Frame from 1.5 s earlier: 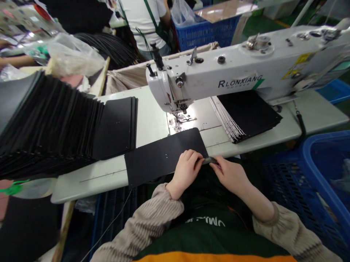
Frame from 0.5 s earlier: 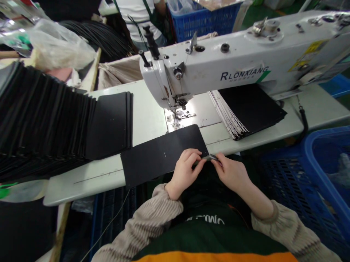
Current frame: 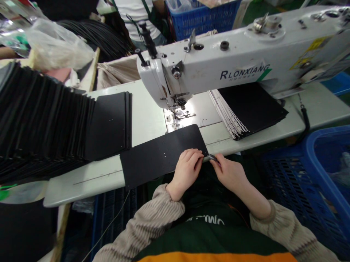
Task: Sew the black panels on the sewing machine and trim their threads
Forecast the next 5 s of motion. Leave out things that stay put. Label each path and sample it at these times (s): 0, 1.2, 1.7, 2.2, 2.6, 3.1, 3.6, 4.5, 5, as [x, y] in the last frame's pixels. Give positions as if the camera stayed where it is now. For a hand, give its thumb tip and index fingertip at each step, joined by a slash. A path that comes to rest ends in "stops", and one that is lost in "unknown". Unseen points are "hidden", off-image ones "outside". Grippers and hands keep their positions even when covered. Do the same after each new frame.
metal thread snips: [211, 158] [213, 159] [224, 151] [207, 152] [214, 135] [207, 135] [199, 137] [200, 146] [172, 241]
black panel with gray backing: [164, 154] [163, 154] [164, 154] [162, 157] [162, 171] [147, 164] outside outside outside
black panel with gray backing: [107, 124] [107, 124] [107, 124] [107, 124] [107, 124] [107, 124] [107, 124] [99, 125] outside
left hand: [202, 159]/[205, 158] [206, 154]/[205, 156] [188, 170]/[185, 176] [121, 185]/[126, 177] [85, 180]/[92, 169] [5, 194]/[35, 172] outside [98, 145]/[107, 142] outside/[127, 247]
right hand: [213, 161]/[216, 164] [213, 162]/[216, 164] [220, 156]/[222, 156] [206, 155]/[201, 152] [203, 141]/[204, 141] [198, 142]/[199, 138] [196, 140]/[198, 134] [194, 148]/[196, 144] [162, 253]/[153, 227]

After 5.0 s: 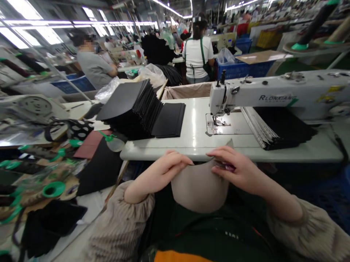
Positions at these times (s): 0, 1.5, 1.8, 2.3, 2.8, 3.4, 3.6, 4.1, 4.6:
metal thread snips: [223, 165] [244, 177] [232, 186] [229, 186] [234, 185] [240, 203] [239, 182] [232, 185] [233, 185]
black panel with gray backing: [200, 186] [217, 209] [217, 209] [219, 209] [219, 208] [215, 201] [217, 204] [218, 206] [218, 207]
left hand: [185, 164]/[193, 166] [229, 193]/[223, 191] [226, 189]/[224, 186] [227, 190]/[224, 190] [227, 191]/[223, 190] [224, 184]/[223, 180] [225, 184]/[226, 180] [225, 185]/[227, 183] [226, 186]/[227, 184]
right hand: [217, 169]/[211, 158] [242, 181]/[238, 182] [231, 192]/[231, 190] [229, 190]/[230, 189] [231, 189]/[231, 190] [230, 201]/[235, 207] [234, 187]/[236, 187] [233, 190]/[232, 189] [234, 191]/[233, 190]

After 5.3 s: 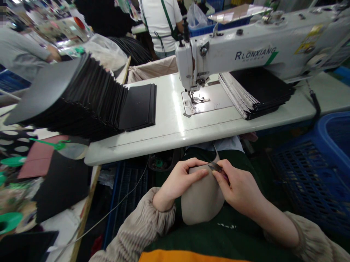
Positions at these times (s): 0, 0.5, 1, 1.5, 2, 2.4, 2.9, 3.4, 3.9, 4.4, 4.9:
left hand: [209, 171]/[211, 168] [209, 173]/[211, 173] [207, 174]/[212, 167] [205, 173]/[210, 167] [206, 175]/[210, 174] [204, 174]/[208, 169] [207, 174]/[209, 170] [208, 176]/[211, 175] [201, 175]/[208, 168] [202, 177]/[210, 170] [205, 175]/[211, 169]

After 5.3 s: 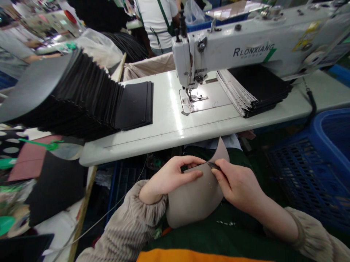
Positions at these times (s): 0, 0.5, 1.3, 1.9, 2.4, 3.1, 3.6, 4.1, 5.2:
black panel with gray backing: [195, 194] [194, 195] [197, 191] [197, 189] [201, 190] [200, 191] [207, 181] [205, 186] [206, 188]
left hand: [203, 173]/[209, 166] [201, 173]/[208, 169] [201, 170]/[207, 165] [202, 172]/[210, 168] [207, 168]/[209, 163] [207, 169]/[211, 168] [204, 168]/[210, 163] [208, 166]/[210, 164] [209, 169]/[213, 166]

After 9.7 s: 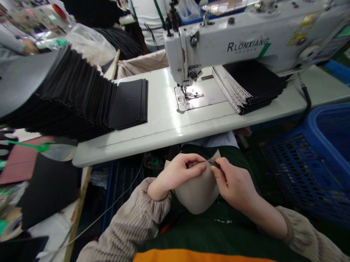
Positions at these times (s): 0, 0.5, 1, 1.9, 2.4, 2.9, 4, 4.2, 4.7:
left hand: [207, 167]/[209, 168] [204, 166]/[208, 163] [204, 168]/[209, 166] [205, 169]/[203, 161] [204, 168]/[208, 163] [205, 167]/[210, 166] [205, 167]/[207, 164] [206, 167]/[208, 165] [205, 168]/[208, 167]

